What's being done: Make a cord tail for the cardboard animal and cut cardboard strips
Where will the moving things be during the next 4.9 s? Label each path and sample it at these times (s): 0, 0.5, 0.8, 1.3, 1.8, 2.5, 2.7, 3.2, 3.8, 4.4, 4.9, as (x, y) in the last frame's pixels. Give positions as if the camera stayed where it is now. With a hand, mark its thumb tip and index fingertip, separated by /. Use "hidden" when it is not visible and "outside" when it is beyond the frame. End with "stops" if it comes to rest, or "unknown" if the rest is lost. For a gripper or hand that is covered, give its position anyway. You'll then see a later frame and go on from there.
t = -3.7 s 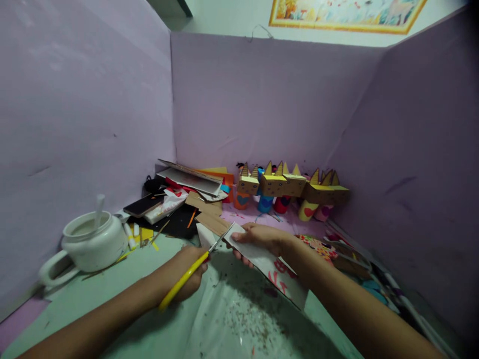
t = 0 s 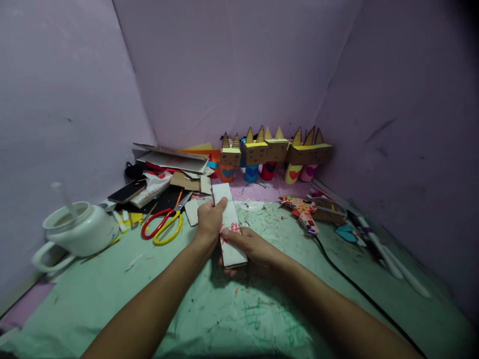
white cardboard strip with red print: (229, 225) (230, 226) (229, 227) (228, 229) (245, 261) (258, 233) (259, 229) (285, 212) (273, 212) (268, 218) (270, 223)
left hand: (229, 199)/(228, 203) (229, 198)/(227, 201) (229, 197)/(228, 200) (227, 196)/(225, 198) (258, 218)/(259, 224) (269, 242)/(262, 249) (265, 241)/(261, 248) (231, 206)/(244, 211) (251, 219)/(259, 220) (269, 239)/(265, 251) (269, 242)/(263, 258)
right hand: (222, 229)/(220, 247) (222, 232)/(221, 247) (221, 237)/(220, 247) (222, 244)/(225, 258) (252, 207)/(239, 207) (276, 192)/(268, 191) (262, 200)/(254, 198) (279, 197)/(276, 205) (265, 200)/(260, 213) (292, 181)/(272, 188) (286, 186)/(272, 191)

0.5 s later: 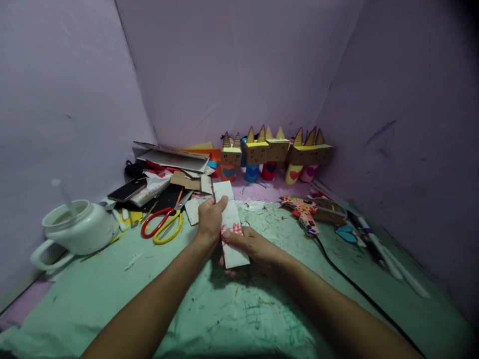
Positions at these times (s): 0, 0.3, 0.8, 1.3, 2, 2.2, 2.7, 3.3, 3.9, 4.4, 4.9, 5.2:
white cardboard strip with red print: (231, 225) (230, 226) (229, 229) (246, 261) (259, 233) (260, 228) (287, 212) (275, 212) (270, 218) (271, 223) (253, 243) (252, 243)
left hand: (230, 197)/(228, 201) (230, 197)/(229, 199) (228, 195)/(226, 198) (260, 217)/(260, 223) (270, 242)/(263, 248) (266, 241)/(262, 247) (232, 205)/(245, 211) (252, 219)/(260, 219) (270, 239)/(266, 251) (270, 242)/(264, 257) (265, 228)/(260, 243) (265, 230)/(258, 244)
right hand: (223, 231)/(221, 246) (222, 237)/(221, 247) (223, 243)/(225, 257) (253, 207)/(240, 206) (278, 191)/(269, 190) (264, 200)/(255, 197) (281, 196)/(277, 205) (267, 199)/(261, 213) (294, 181)/(273, 188) (288, 186)/(273, 191) (265, 194)/(253, 201) (266, 197)/(253, 204)

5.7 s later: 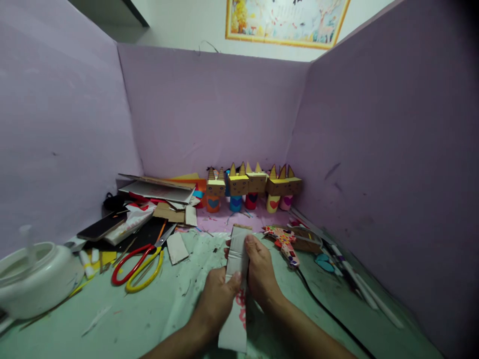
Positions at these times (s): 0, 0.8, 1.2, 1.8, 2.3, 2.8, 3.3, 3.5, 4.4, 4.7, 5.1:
scissors with red and yellow handles: (150, 256) (150, 256) (150, 256) (150, 256) (156, 250) (127, 246) (225, 266) (228, 262) (228, 269) (231, 272) (233, 268)
white cardboard strip with red print: (237, 286) (238, 294) (238, 294) (246, 282) (249, 278) (237, 271) (246, 252) (246, 248) (243, 256) stops
left hand: (243, 271)/(241, 286) (239, 265)/(233, 287) (240, 266)/(233, 288) (152, 235)/(151, 233) (136, 272)/(149, 248) (142, 237)/(140, 239) (220, 278)/(220, 243) (223, 273)/(221, 242) (216, 280)/(220, 249) (222, 281)/(224, 253) (230, 279)/(229, 249)
right hand: (247, 233)/(235, 243) (241, 238)/(234, 244) (242, 237)/(236, 245) (251, 231)/(244, 237) (259, 225)/(251, 228) (258, 226)/(247, 227) (259, 228)/(249, 229) (256, 232)/(247, 234) (252, 238)/(243, 240) (254, 238)/(246, 241) (255, 237)/(241, 242)

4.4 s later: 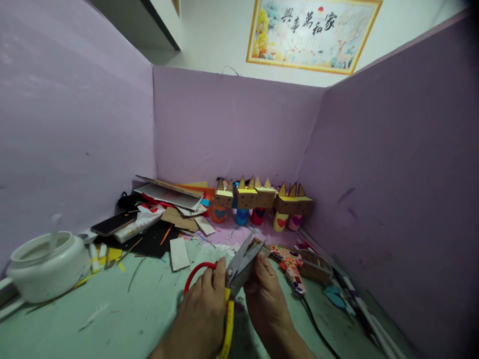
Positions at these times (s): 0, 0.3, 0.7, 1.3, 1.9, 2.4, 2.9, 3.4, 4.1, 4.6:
scissors with red and yellow handles: (228, 284) (230, 288) (233, 284) (235, 286) (230, 278) (200, 267) (196, 263) (194, 243) (184, 244) (187, 246)
white cardboard strip with red print: (245, 272) (246, 274) (248, 274) (248, 279) (245, 290) (242, 308) (264, 285) (230, 267) (228, 251) (229, 253)
left hand: (214, 294)/(221, 262) (220, 296)/(226, 267) (229, 295)/(231, 263) (222, 297)/(230, 268) (232, 275)/(233, 270) (218, 260)/(216, 247) (212, 262)/(214, 240) (212, 257)/(206, 233) (200, 256)/(194, 229) (200, 260)/(194, 230)
right hand: (256, 255)/(246, 255) (258, 255)/(249, 257) (259, 255)/(244, 258) (257, 257)/(248, 260) (259, 250)/(252, 253) (249, 253)/(240, 255) (255, 256)/(251, 268) (235, 296)/(236, 280) (263, 245)/(256, 249) (261, 251)/(258, 253)

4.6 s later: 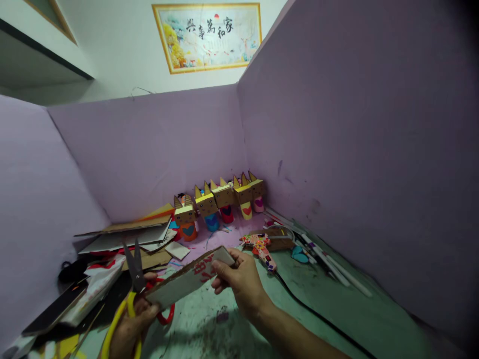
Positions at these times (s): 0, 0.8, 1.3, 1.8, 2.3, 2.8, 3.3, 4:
scissors with red and yellow handles: (138, 296) (146, 291) (143, 296) (133, 307) (160, 297) (173, 296) (199, 302) hidden
white cardboard strip with red print: (189, 277) (191, 283) (196, 277) (195, 279) (211, 282) (233, 261) (246, 254) (238, 261)
left hand: (161, 302)/(154, 269) (165, 303)/(161, 282) (167, 299)/(159, 271) (165, 297)/(154, 282) (180, 298)/(173, 280) (180, 287)/(182, 271) (201, 318)/(197, 276) unknown
right hand: (209, 262)/(214, 263) (211, 271)/(193, 275) (219, 247)/(218, 263) (212, 264)/(204, 271) (201, 288)/(202, 285) (221, 260)/(224, 256) (231, 250)/(234, 248) (225, 263)/(230, 252)

